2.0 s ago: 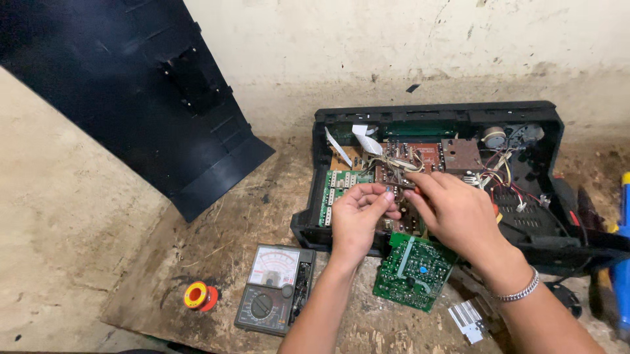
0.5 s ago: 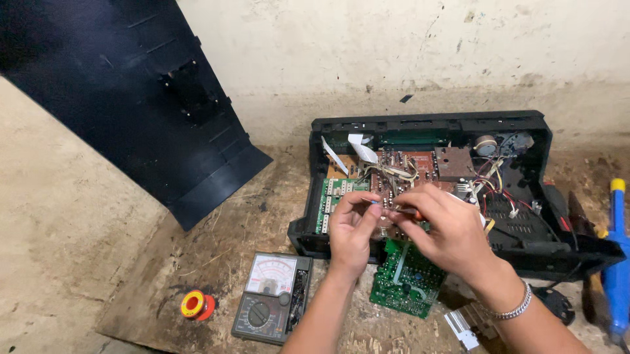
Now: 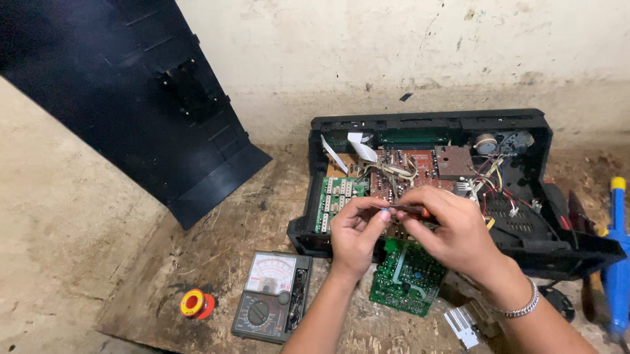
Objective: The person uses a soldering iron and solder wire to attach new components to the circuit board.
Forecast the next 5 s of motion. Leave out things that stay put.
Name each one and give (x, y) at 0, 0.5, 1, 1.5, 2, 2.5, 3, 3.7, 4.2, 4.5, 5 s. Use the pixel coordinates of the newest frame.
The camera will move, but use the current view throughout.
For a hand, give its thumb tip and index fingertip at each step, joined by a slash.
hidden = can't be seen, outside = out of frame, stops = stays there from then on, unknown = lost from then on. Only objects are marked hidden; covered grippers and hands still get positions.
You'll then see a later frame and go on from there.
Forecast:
small blue resistor: (385, 209) (401, 211) (379, 202) (381, 200) (380, 198) (380, 201) (385, 201) stops
orange-handled wire cutters: (419, 211) (426, 208) (401, 204) (408, 187) (401, 192) (397, 202) (403, 188) (398, 199) stops
left hand: (387, 213)/(385, 204) (399, 214)/(400, 207) (380, 203)/(387, 203) (378, 201)/(387, 204) (376, 201)/(387, 205) (378, 202)/(387, 204) (384, 205)/(383, 202) stops
right hand: (404, 216)/(398, 207) (409, 211)/(404, 201) (404, 207)/(403, 203) (410, 200)/(407, 193) (403, 204)/(400, 195) (402, 207)/(400, 198) (406, 202)/(401, 191) (402, 203)/(399, 195) (402, 212)/(399, 204) (402, 208)/(401, 201) (404, 208)/(401, 199)

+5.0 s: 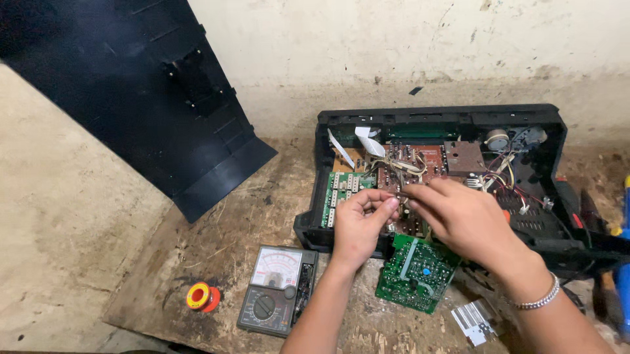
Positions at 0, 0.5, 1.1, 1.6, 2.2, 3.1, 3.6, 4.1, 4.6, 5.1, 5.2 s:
orange-handled wire cutters: (409, 196) (410, 190) (409, 195) (409, 187) (419, 177) (413, 193) outside outside outside (628, 219) (628, 219)
dark long-nose pliers: (594, 218) (594, 218) (594, 218) (594, 218) (594, 218) (594, 218) (594, 218) (600, 219) (605, 220) outside outside
right hand: (416, 203)/(412, 193) (414, 199)/(409, 187) (412, 201)/(408, 192) (416, 199)/(412, 187) (421, 195)/(417, 182) (418, 200)/(416, 189) outside (597, 207)/(597, 198) (606, 222)/(627, 233) outside (626, 188)/(604, 174)

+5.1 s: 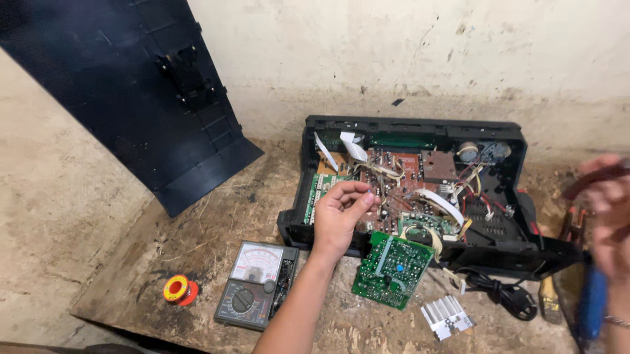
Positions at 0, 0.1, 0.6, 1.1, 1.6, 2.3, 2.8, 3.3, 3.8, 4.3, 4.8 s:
small blue resistor: hidden hidden (383, 152) (375, 151) (376, 155) (373, 156) (369, 155) (351, 148) (354, 151) stops
dark long-nose pliers: (602, 177) (589, 181) (442, 187) (424, 185) (426, 191) (428, 194) (422, 195) (417, 204) (411, 203) (412, 206) (413, 208)
left hand: (372, 197)/(369, 189) (379, 195)/(373, 187) (379, 154)/(375, 148) (376, 155)/(371, 148) (375, 162)/(371, 155) (372, 159)/(375, 156) (368, 160)/(368, 152) (352, 153)/(357, 146) (353, 155)/(360, 150) (352, 158)/(361, 154) (357, 160)/(362, 154)
right hand: (621, 192)/(596, 171) (567, 194)/(552, 183) (435, 207)/(426, 187) (427, 211)/(427, 202) (427, 217)/(424, 206) (430, 218)/(422, 202) (428, 222)/(424, 208) (425, 229)/(408, 206) (430, 226)/(408, 227) (429, 227)/(411, 234) (430, 227)/(411, 238)

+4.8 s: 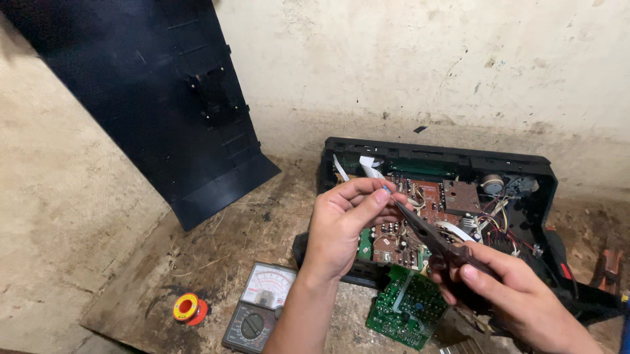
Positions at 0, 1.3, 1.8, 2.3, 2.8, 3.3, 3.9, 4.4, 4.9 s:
small blue resistor: (386, 189) (388, 190) (384, 193) (386, 196) (394, 210) (392, 199) (404, 204) stops
dark long-nose pliers: (446, 251) (444, 253) (441, 256) (442, 257) (446, 263) (465, 246) (469, 247) (466, 249) (465, 256)
left hand: (387, 195)/(391, 188) (389, 195)/(392, 191) (384, 197)/(391, 194) (386, 200)/(394, 203) (396, 213)/(398, 215) (389, 203)/(396, 200) (401, 207)/(405, 202) stops
right hand: (461, 270)/(438, 278) (458, 270)/(433, 274) (462, 275)/(435, 276) (460, 276)/(444, 285) (460, 280)/(447, 298) (476, 269)/(452, 257) (470, 269)/(458, 246) (468, 270)/(457, 257) (481, 276)/(454, 274)

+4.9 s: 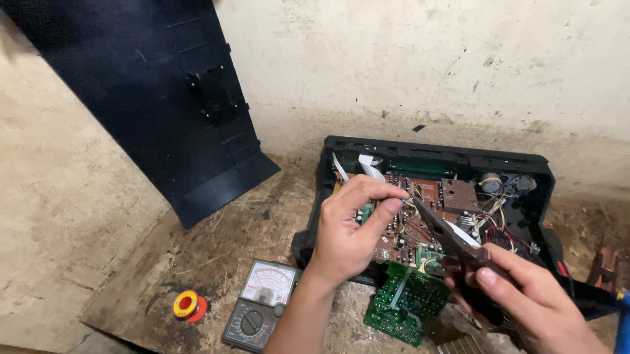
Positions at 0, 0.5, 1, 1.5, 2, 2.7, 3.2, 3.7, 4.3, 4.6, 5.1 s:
small blue resistor: (404, 201) (396, 198) (398, 199) (401, 200) (402, 197) (360, 279) (342, 315) stops
left hand: (399, 201)/(404, 198) (388, 198)/(394, 194) (393, 201)/(398, 197) (393, 200)/(397, 199) (396, 201)/(398, 195) (343, 315)/(342, 313) outside outside (243, 342)/(234, 342) (251, 324)/(241, 329) (249, 325)/(239, 331)
right hand: (478, 273)/(452, 271) (476, 280)/(450, 274) (475, 279)/(446, 259) (475, 276)/(449, 276) (472, 276)/(446, 280) unknown

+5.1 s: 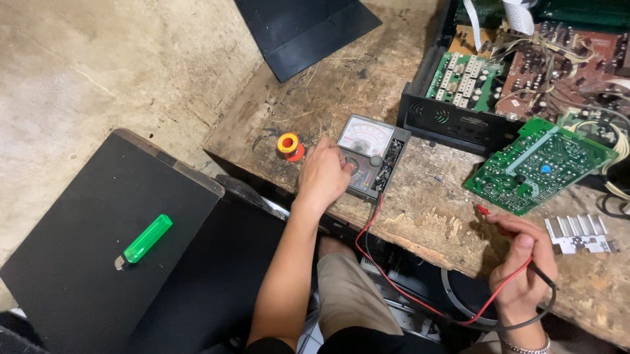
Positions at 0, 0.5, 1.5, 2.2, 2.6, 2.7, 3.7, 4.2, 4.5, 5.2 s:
red multimeter probe: (485, 212) (426, 192) (423, 201) (425, 196) (424, 194) (424, 195) (426, 195) (424, 193) (428, 201) (423, 194)
black multimeter probe: (533, 265) (491, 260) (500, 210) (481, 197) (480, 195) (481, 196) (483, 197) (484, 196) (480, 193) (487, 195)
left hand: (353, 167)/(343, 171) (441, 187)/(446, 179) (437, 197)/(437, 187) (434, 192)/(438, 183) (434, 190)/(437, 183) (434, 190)/(437, 183) (434, 190)/(438, 183) (436, 189)/(438, 180) (442, 198)/(446, 189) (436, 188)/(437, 177)
right hand: (528, 236)/(505, 228) (471, 224)/(497, 181) (476, 194)/(475, 187) (469, 197)/(468, 191) (469, 196)/(468, 193) (468, 195)/(468, 193) (469, 194)/(468, 190) (470, 193)/(468, 187) (467, 193)/(464, 183) (473, 192)/(470, 183)

